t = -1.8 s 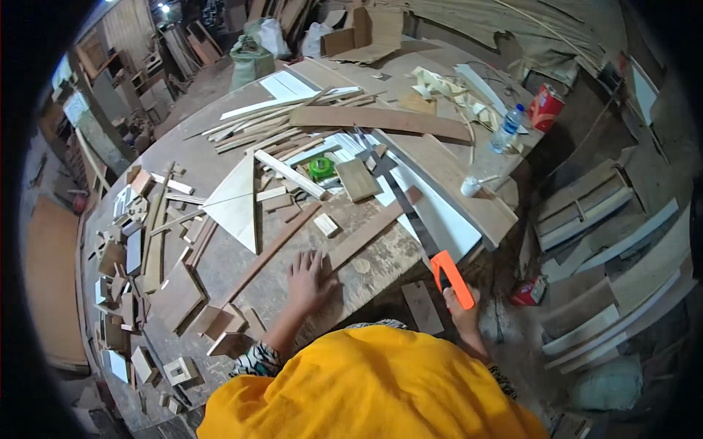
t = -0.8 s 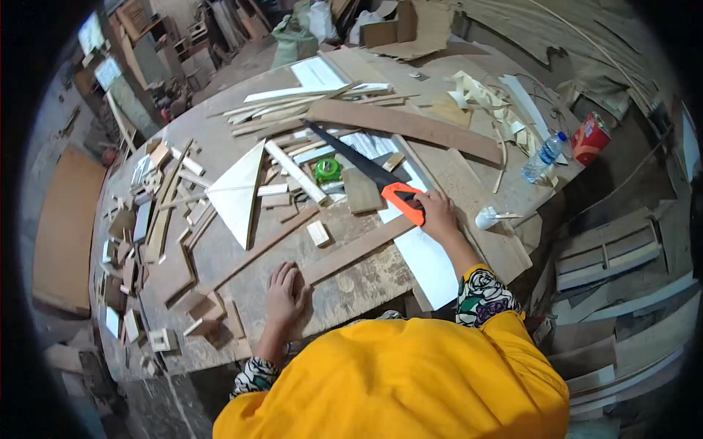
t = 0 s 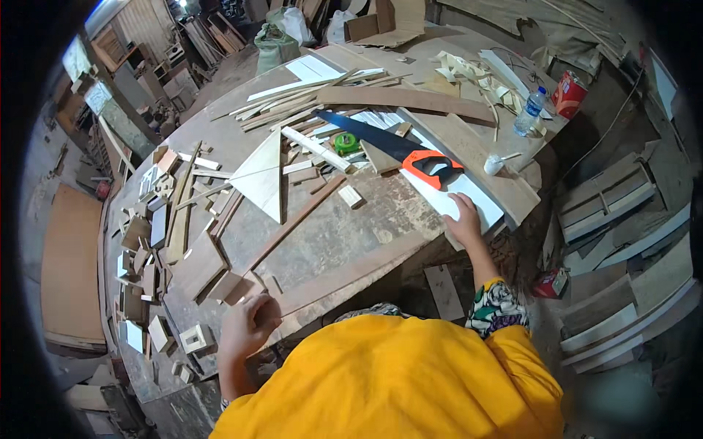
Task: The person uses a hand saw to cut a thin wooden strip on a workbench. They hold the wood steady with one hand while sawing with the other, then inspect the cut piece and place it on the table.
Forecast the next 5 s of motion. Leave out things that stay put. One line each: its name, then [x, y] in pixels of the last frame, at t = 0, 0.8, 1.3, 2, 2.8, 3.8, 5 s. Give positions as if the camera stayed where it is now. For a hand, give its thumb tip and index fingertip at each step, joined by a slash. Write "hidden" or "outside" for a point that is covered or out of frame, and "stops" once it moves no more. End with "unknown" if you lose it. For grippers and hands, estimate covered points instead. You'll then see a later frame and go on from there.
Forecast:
hand saw with orange handle: [393, 146] [393, 146] [393, 146] [393, 146] [393, 146] [392, 143] [404, 339]
thin flat brown wooden strip: [357, 269] [506, 249] [556, 299] [553, 304] [403, 235] [391, 232] [405, 221]
left hand: [281, 321]/[273, 302] [410, 265]/[429, 207] [496, 289]/[500, 262] [494, 287]/[498, 275] [323, 268]/[322, 257] [348, 269]/[335, 256] [353, 267]/[344, 253]
right hand: [445, 217]/[451, 195] [601, 276]/[594, 259] [614, 353]/[615, 340] [614, 350]/[612, 337] [476, 209]/[475, 209] [433, 181]/[431, 175] [444, 373]/[449, 379]

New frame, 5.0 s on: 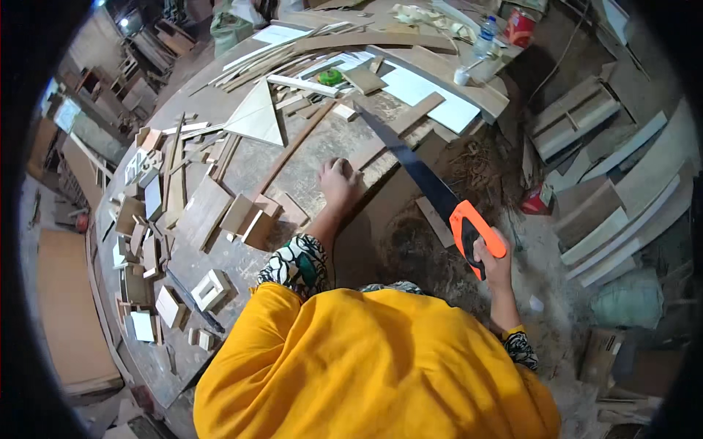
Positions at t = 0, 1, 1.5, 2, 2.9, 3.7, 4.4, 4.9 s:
hand saw with orange handle: [434, 191] [423, 246] [420, 249] [418, 249] [419, 249] [419, 249] [412, 247] [409, 242]
thin flat brown wooden strip: [395, 131] [390, 143] [386, 144] [386, 143] [384, 144] [386, 144] stops
left hand: [359, 175]/[347, 164] [339, 182]/[327, 172] [339, 183]/[327, 171] [339, 183]/[327, 170] [339, 182]/[327, 171] [345, 188]/[326, 170] [350, 196]/[332, 167] [348, 190]/[332, 167]
right hand: [476, 238]/[482, 245] [451, 287]/[455, 289] [451, 293]/[455, 292] [451, 294]/[457, 294] [452, 294]/[458, 295] [449, 295]/[455, 299] [438, 308]/[449, 301] [438, 304]/[448, 298]

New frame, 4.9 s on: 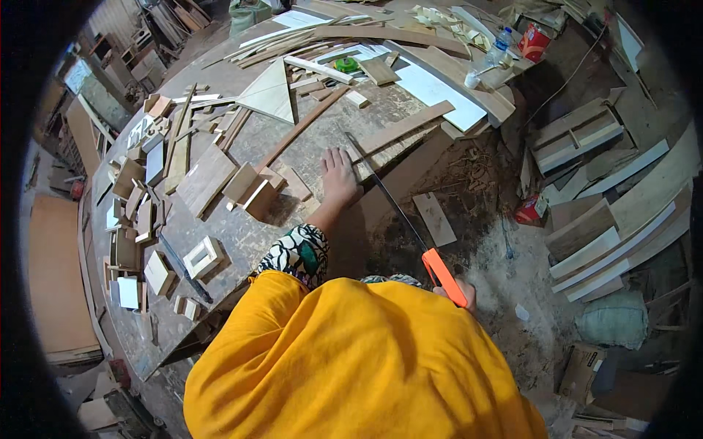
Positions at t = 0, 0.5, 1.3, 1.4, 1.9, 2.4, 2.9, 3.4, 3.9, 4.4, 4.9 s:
hand saw with orange handle: [410, 226] [414, 226] [408, 220] [410, 221] [409, 216] [396, 198] [397, 204] [391, 195] [394, 195] [400, 206] [405, 215]
right hand: [431, 292]/[441, 288] [435, 290]/[446, 289] [431, 279]/[443, 278] [435, 282]/[447, 280] [435, 276]/[445, 276] [421, 255]/[431, 259] [421, 261]/[430, 263] [412, 247]/[422, 253] [414, 247]/[423, 251] [424, 261]/[431, 264] [425, 269]/[436, 274]

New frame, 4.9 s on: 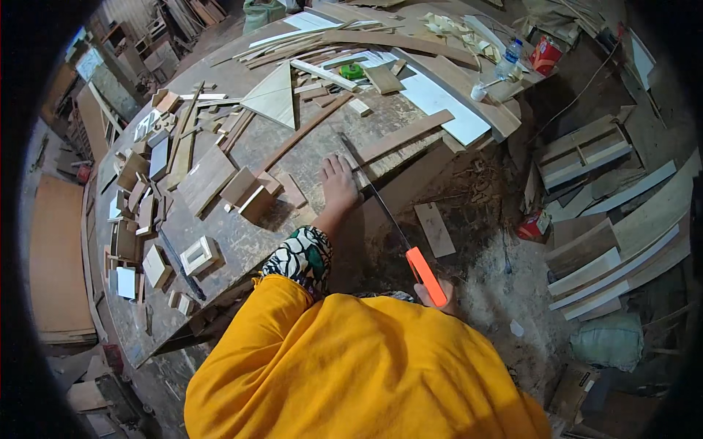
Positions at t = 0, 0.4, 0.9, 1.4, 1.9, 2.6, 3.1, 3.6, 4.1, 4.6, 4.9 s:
hand saw with orange handle: [398, 227] [397, 216] [393, 221] [393, 215] [398, 222] [396, 222] [390, 210] [384, 202] [387, 204] [383, 204] [389, 200]
right hand: [414, 282]/[425, 288] [423, 272]/[432, 280] [412, 277]/[420, 283] [409, 269]/[418, 273] [418, 280]/[426, 285] [412, 277]/[423, 284] [408, 265]/[420, 270] [400, 253]/[410, 259] [408, 261]/[418, 267] [397, 254]/[405, 259] [408, 249]/[411, 258]

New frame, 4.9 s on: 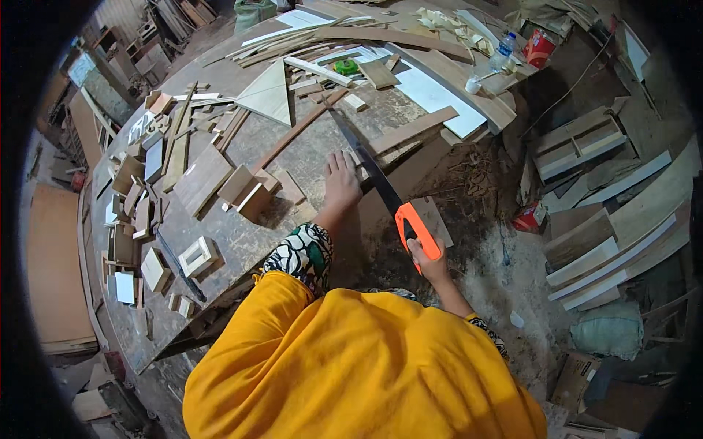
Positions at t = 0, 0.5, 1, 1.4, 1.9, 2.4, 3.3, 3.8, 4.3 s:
right hand: [409, 243]/[412, 251] [406, 245]/[408, 252] [402, 246]/[407, 254] [404, 254]/[413, 261] [409, 249]/[418, 257] [412, 247]/[419, 250] [408, 237]/[418, 243] [407, 228]/[415, 232] [419, 246]/[429, 253]

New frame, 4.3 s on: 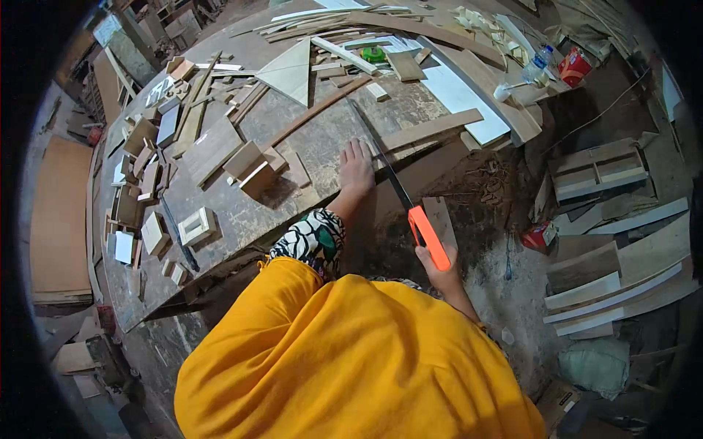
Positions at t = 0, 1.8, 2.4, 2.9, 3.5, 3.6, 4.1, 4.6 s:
hand saw with orange handle: [403, 194] [413, 202] [412, 206] [413, 209] [413, 206] [410, 206] [417, 225] [418, 221]
right hand: [419, 250]/[428, 259] [433, 266]/[435, 272] [433, 269]/[439, 275] [430, 271]/[438, 276] [435, 268]/[440, 278] [429, 269]/[437, 278] [432, 289]/[445, 297] [433, 289]/[444, 297]

